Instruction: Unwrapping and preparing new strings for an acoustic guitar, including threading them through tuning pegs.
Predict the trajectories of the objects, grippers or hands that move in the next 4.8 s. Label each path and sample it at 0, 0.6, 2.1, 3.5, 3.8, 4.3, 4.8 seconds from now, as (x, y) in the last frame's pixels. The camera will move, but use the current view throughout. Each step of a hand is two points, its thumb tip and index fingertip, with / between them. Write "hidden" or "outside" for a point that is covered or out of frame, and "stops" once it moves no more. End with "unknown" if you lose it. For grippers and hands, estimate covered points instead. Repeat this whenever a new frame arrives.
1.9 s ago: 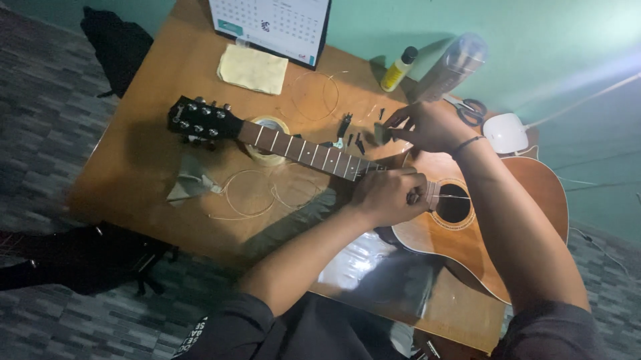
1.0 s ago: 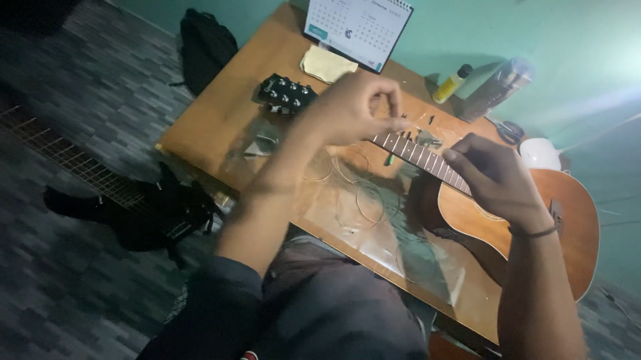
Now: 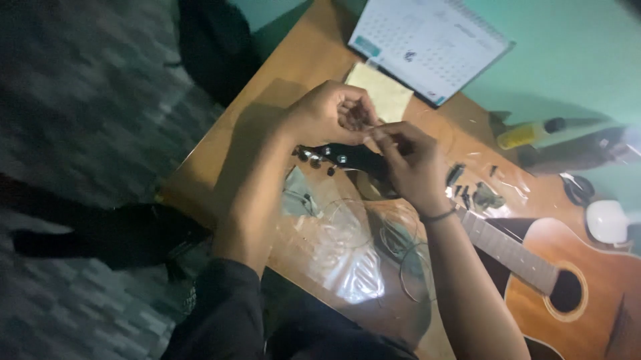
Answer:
thin steel guitar string: (375, 131) (371, 132) (367, 130) (374, 144) (376, 139) (379, 136) (373, 133)
left hand: (372, 143)/(374, 122) (367, 123)/(365, 125) (366, 117)/(359, 119) (371, 144)/(374, 133) (374, 133)/(374, 123) (375, 134)/(368, 117) (371, 129)/(359, 119)
right hand: (376, 132)/(372, 131) (372, 135)/(375, 141) (368, 131)/(378, 132) (382, 143)/(389, 144) (382, 141)/(392, 143) (386, 137)/(399, 143) (378, 135)/(389, 141)

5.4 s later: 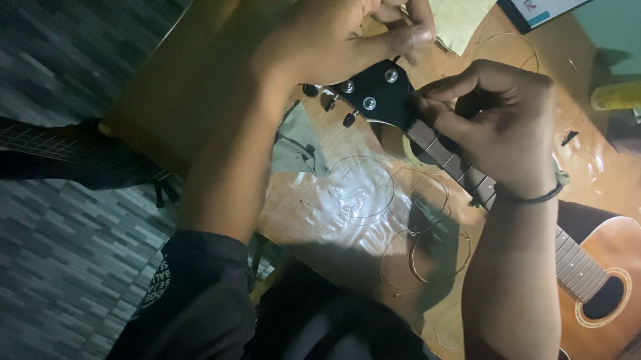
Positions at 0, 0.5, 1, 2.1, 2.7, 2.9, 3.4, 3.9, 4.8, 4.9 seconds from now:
left hand: (422, 42)/(421, 34) (416, 36)/(419, 30) (414, 31)/(416, 26) (414, 34)/(412, 32) (416, 33)/(413, 32) (417, 35)/(414, 30) (413, 36)/(414, 29) (415, 36)/(410, 27) (400, 85)/(414, 42) (407, 85)/(422, 47)
right hand: (417, 101)/(436, 104) (408, 102)/(421, 100) (408, 101)/(420, 102) (409, 99)/(422, 98) (408, 99)/(421, 98) (410, 103)/(424, 100) (405, 103)/(419, 100) (410, 103)/(420, 101) (424, 74)/(440, 77) (421, 76)/(441, 79)

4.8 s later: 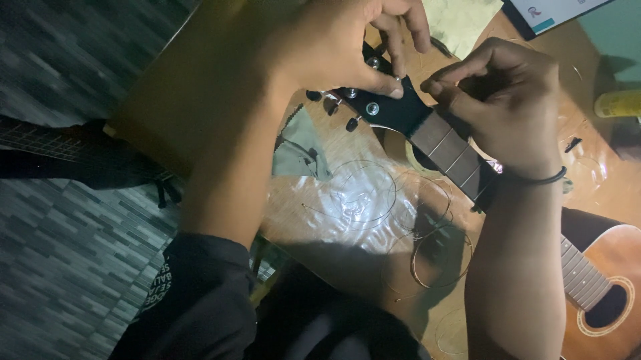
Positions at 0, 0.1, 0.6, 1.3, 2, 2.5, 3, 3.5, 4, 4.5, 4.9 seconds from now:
thin steel guitar string: (418, 87) (418, 87) (411, 96) (408, 87) (402, 94) (401, 94) (392, 86) (395, 91) (397, 88) (402, 80) (402, 84)
left hand: (403, 91)/(417, 49) (410, 91)/(425, 54) (410, 87)/(413, 49) (395, 84)/(409, 35) (395, 82)/(405, 38) (396, 80)/(406, 36) (393, 71)/(400, 36) (395, 57)/(403, 10) (404, 67)/(404, 58) (404, 63)/(388, 60) (413, 52)/(395, 52)
right hand: (427, 80)/(443, 83) (424, 82)/(444, 85) (411, 103)/(436, 95) (411, 89)/(434, 90) (404, 98)/(424, 102) (402, 95)/(421, 104) (392, 95)/(415, 89) (400, 101)/(409, 95) (394, 94)/(405, 91) (407, 83)/(423, 66) (411, 87)/(414, 86)

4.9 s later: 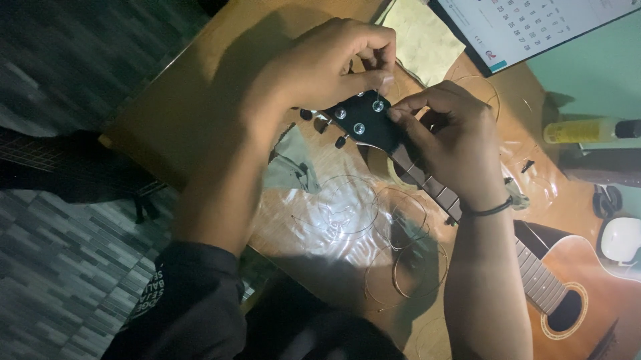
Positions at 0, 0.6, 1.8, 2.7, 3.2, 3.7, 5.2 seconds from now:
left hand: (396, 82)/(381, 81) (384, 96)/(391, 85) (372, 96)/(361, 93) (379, 81)/(365, 78) (370, 86)/(358, 83) (369, 98)/(362, 91) (368, 96)/(362, 93)
right hand: (394, 111)/(396, 111) (389, 107)/(398, 124) (390, 112)/(391, 113) (375, 104)/(396, 117) (384, 108)/(386, 106) (380, 108)/(388, 107) (397, 121)/(412, 134)

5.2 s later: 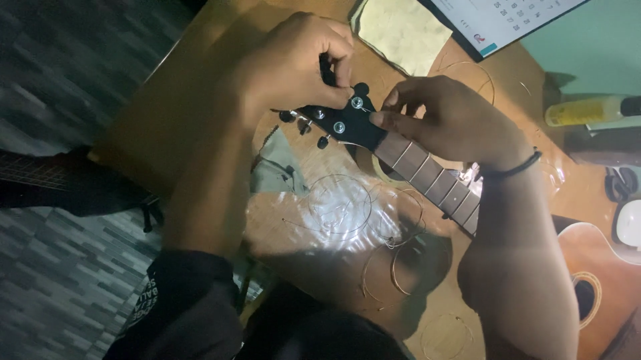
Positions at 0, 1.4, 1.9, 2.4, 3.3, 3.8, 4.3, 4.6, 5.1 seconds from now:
left hand: (345, 94)/(338, 91) (345, 94)/(339, 90) (347, 93)/(332, 90) (347, 90)/(333, 88) (353, 82)/(339, 81) (352, 85)/(337, 84) (354, 83)/(340, 79) (355, 82)/(340, 80) (359, 80)/(342, 78)
right hand: (376, 117)/(394, 129) (380, 97)/(391, 116) (367, 88)/(361, 79) (359, 78)/(363, 95) (365, 68)/(379, 97) (364, 88)/(355, 90) (371, 58)/(374, 94) (378, 57)/(367, 97) (378, 58)/(385, 95)

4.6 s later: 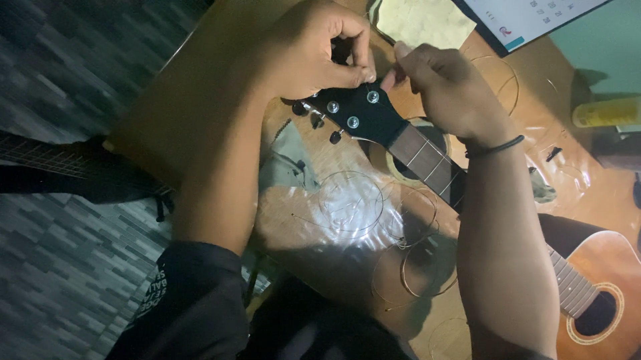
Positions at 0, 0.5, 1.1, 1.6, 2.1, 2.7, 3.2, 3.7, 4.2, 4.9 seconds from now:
left hand: (373, 74)/(357, 71) (376, 72)/(359, 70) (381, 72)/(367, 67) (378, 70)/(372, 62) (376, 67)/(367, 61) stops
right hand: (397, 48)/(384, 91) (398, 49)/(403, 89) (394, 61)/(388, 69) (376, 80)/(386, 91) (385, 67)/(376, 79) (389, 60)/(395, 93) (390, 54)/(389, 83) (391, 49)/(385, 87) (392, 43)/(393, 84) (379, 76)/(374, 85)

